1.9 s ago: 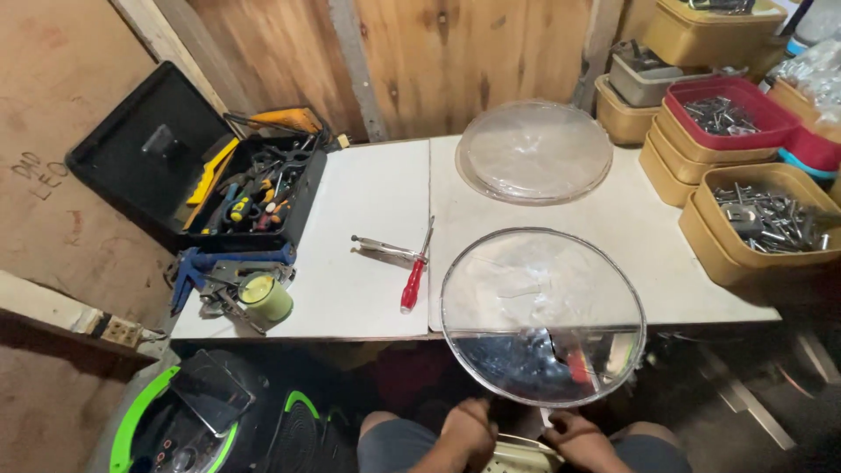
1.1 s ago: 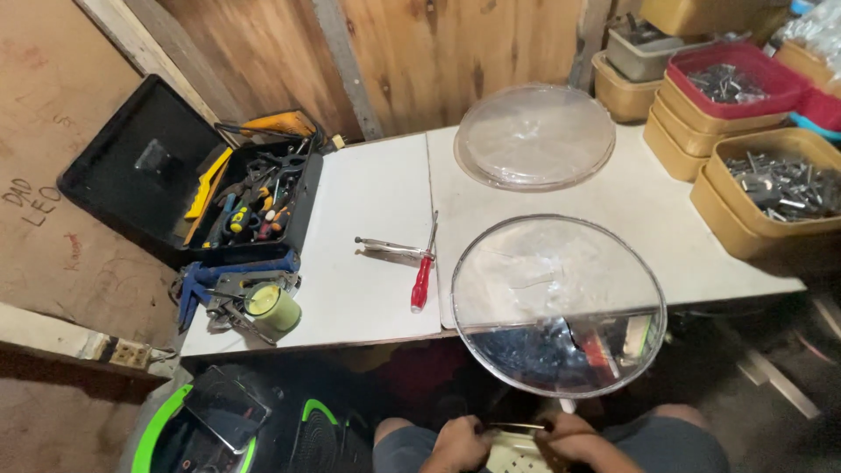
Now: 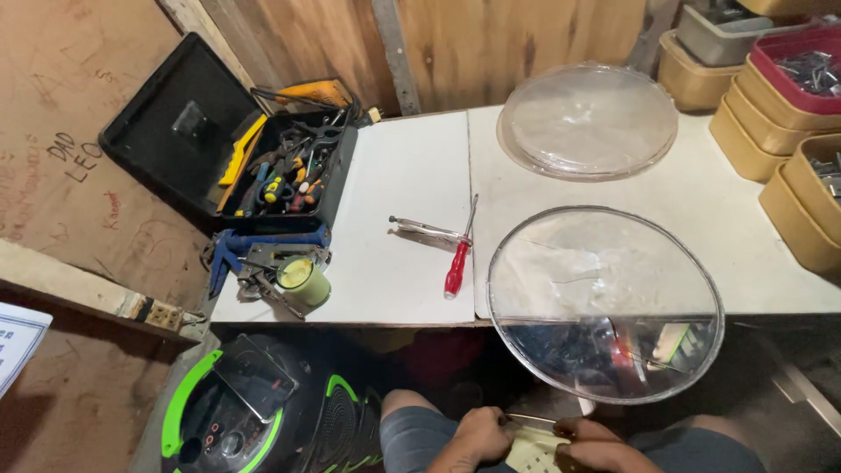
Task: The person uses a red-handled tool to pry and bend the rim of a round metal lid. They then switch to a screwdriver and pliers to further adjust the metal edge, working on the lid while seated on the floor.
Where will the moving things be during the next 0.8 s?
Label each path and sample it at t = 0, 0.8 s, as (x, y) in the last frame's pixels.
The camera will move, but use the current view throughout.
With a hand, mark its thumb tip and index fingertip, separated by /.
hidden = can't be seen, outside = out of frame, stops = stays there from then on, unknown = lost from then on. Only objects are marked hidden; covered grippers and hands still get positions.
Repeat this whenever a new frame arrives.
right hand: outside/(559, 445) (559, 451)/(561, 429)

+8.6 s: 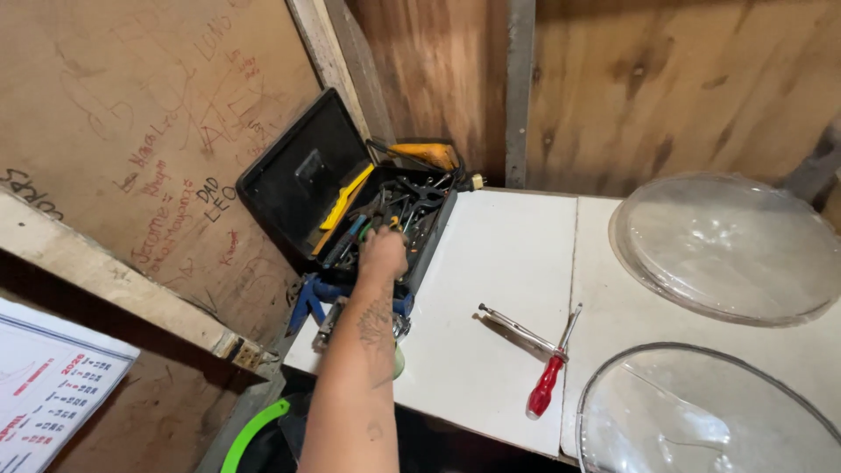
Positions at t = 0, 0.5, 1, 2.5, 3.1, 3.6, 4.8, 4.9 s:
red-handled screwdriver: (549, 374) (549, 374) (549, 374) (549, 374) (537, 364) (538, 365) (560, 348) (560, 348)
silver locking pliers: (520, 331) (520, 331) (520, 331) (531, 341) (495, 365) (494, 371) (511, 352) (512, 351)
black and orange screwdriver: (394, 223) (400, 221) (479, 256) outside outside outside outside outside
left hand: (404, 249)/(406, 248) (397, 223)/(392, 226) (423, 271)/(430, 274) (509, 335)/(516, 330) (465, 382)/(462, 375) (460, 401)/(453, 389) (483, 350)/(474, 342) (491, 355)/(478, 346)

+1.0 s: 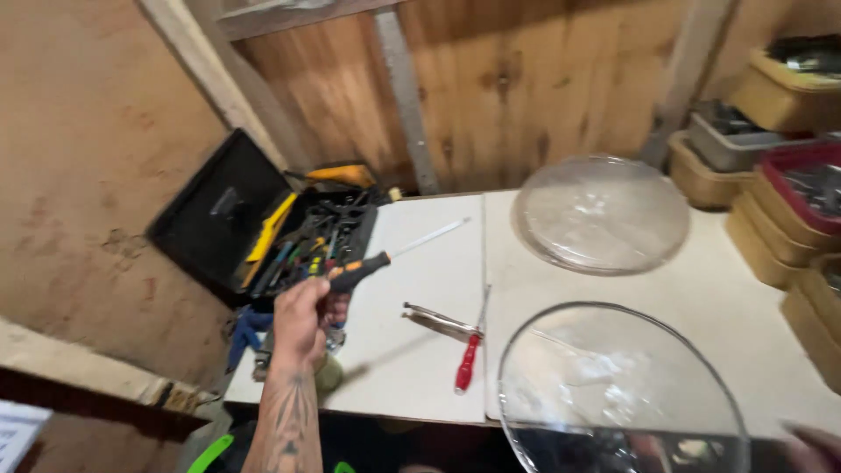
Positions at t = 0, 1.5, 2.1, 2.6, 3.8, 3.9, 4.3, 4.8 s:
red-handled screwdriver: (470, 351) (470, 351) (453, 354) (451, 354) (466, 334) (466, 334) (455, 327) (344, 229)
silver locking pliers: (443, 321) (449, 334) (419, 363) (415, 368) (426, 346) (428, 346) (419, 343) (419, 343)
black and orange screwdriver: (377, 263) (618, 447) (607, 451) (632, 444) (645, 457) (652, 461) (653, 464) outside
left hand: (326, 285)/(334, 287) (428, 333)/(435, 327) (391, 384)/(391, 379) (386, 402)/(381, 393) (403, 350)/(396, 345) (412, 354)/(402, 348) (507, 323)/(508, 310) (345, 237)/(325, 231)
right hand: (786, 436)/(784, 424) (597, 453)/(591, 436) (592, 466)/(575, 435) (643, 429)/(599, 420) (658, 447)/(616, 435) (662, 449)/(625, 440) (662, 451)/(620, 445) outside/(669, 455)

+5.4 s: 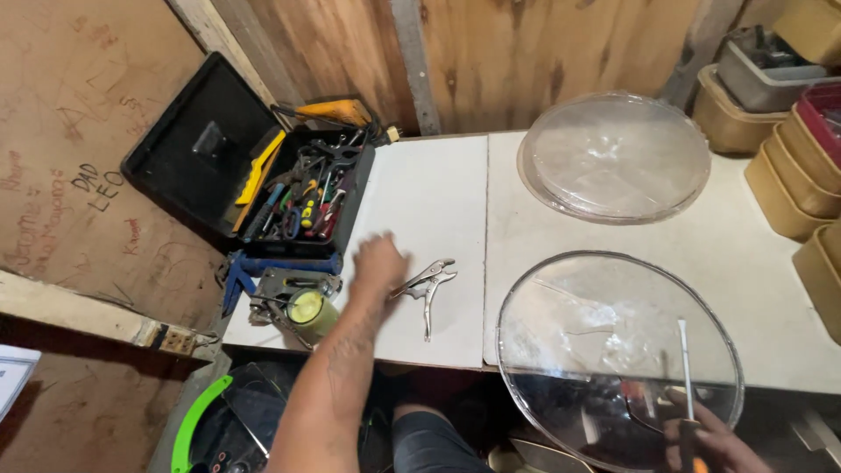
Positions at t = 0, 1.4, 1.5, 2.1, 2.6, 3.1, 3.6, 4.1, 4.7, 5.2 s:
silver locking pliers: (427, 284) (542, 386) (559, 393) (541, 390) (581, 416) (591, 407) (599, 408) (604, 407) (599, 411) (582, 399)
black and orange screwdriver: (690, 420) (643, 386) (647, 387) (648, 383) (634, 385) (634, 391) (616, 394) (605, 401) stops
left hand: (407, 259)/(386, 238) (539, 411)/(536, 381) (554, 420)/(551, 389) (544, 408)/(551, 382) (572, 443)/(598, 405) (579, 428)/(609, 412) (591, 430)/(616, 412) (596, 427)/(609, 413) (599, 433)/(609, 411) (586, 419)/(579, 409)
right hand: (698, 436)/(670, 394) (670, 424)/(636, 374) (673, 425)/(640, 375) (655, 426)/(642, 375) (646, 418)/(635, 380) (647, 436)/(632, 387) (639, 445)/(621, 393) (628, 453)/(615, 411) (630, 455)/(617, 406) (631, 447)/(623, 408)

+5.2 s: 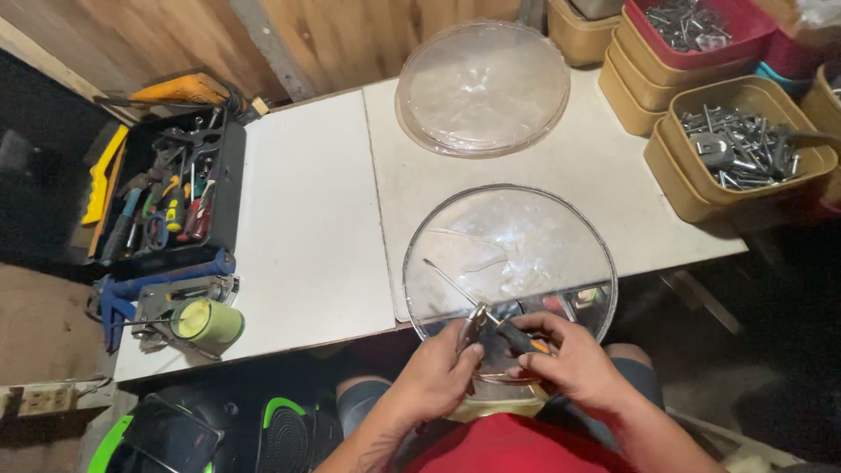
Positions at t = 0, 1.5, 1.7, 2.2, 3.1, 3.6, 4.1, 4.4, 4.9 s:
silver locking pliers: (470, 331) (484, 332) (476, 323) (463, 320) (495, 336) (496, 340) (493, 339) (487, 331) (480, 333)
black and orange screwdriver: (501, 326) (535, 302) (537, 300) (534, 295) (523, 307) (525, 309) (528, 316) (526, 310) (525, 309)
left hand: (477, 348)/(472, 340) (478, 392)/(498, 310) (479, 383)/(492, 346) (478, 395)/(487, 320) (480, 400)/(508, 351) (476, 395)/(508, 339) (473, 381)/(499, 346) (472, 383)/(488, 363) (458, 381)/(485, 347)
right hand: (523, 360)/(513, 327) (553, 328)/(547, 303) (556, 328)/(549, 302) (552, 327)/(547, 294) (546, 340)/(540, 305) (546, 340)/(539, 306) (549, 349)/(534, 308) (549, 343)/(529, 303) (567, 346)/(531, 307)

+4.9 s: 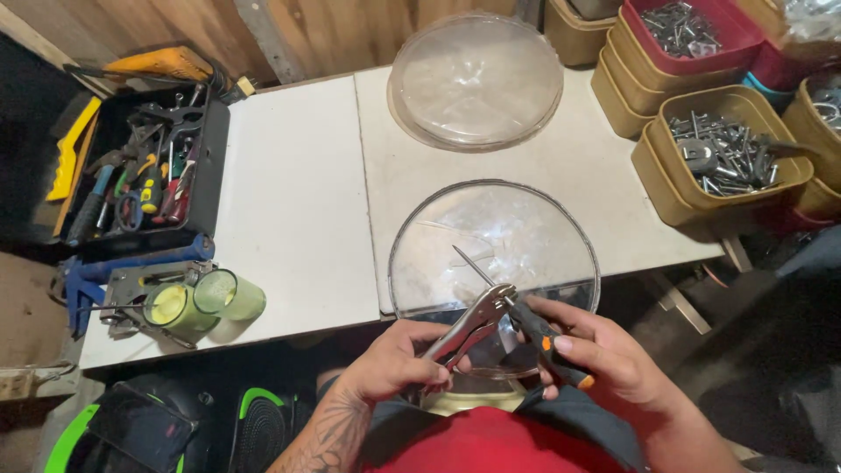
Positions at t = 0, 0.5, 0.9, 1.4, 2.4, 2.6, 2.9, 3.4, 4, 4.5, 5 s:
silver locking pliers: (469, 328) (473, 335) (475, 334) (475, 335) (483, 337) (486, 338) (483, 345) (488, 348) (477, 318) (483, 323) (478, 327)
black and orange screwdriver: (515, 306) (514, 313) (516, 313) (514, 315) (512, 320) (513, 320) (508, 320) (515, 330) (501, 295) stops
left hand: (445, 376)/(473, 343) (445, 382)/(469, 362) (446, 381)/(472, 359) (444, 379)/(472, 361) (451, 371)/(468, 352) (471, 372)/(480, 349) (471, 378)/(493, 340) (481, 387)/(488, 340) (481, 357)/(475, 312) (485, 361)/(481, 314) (482, 365)/(477, 319)
right hand: (557, 344)/(520, 304) (552, 353)/(521, 307) (550, 356)/(522, 306) (547, 358)/(519, 308) (545, 377)/(525, 319) (544, 377)/(528, 327) (550, 368)/(524, 332) (559, 367)/(527, 334) (601, 313)/(524, 316) (575, 329)/(539, 304) (554, 330)/(535, 305)

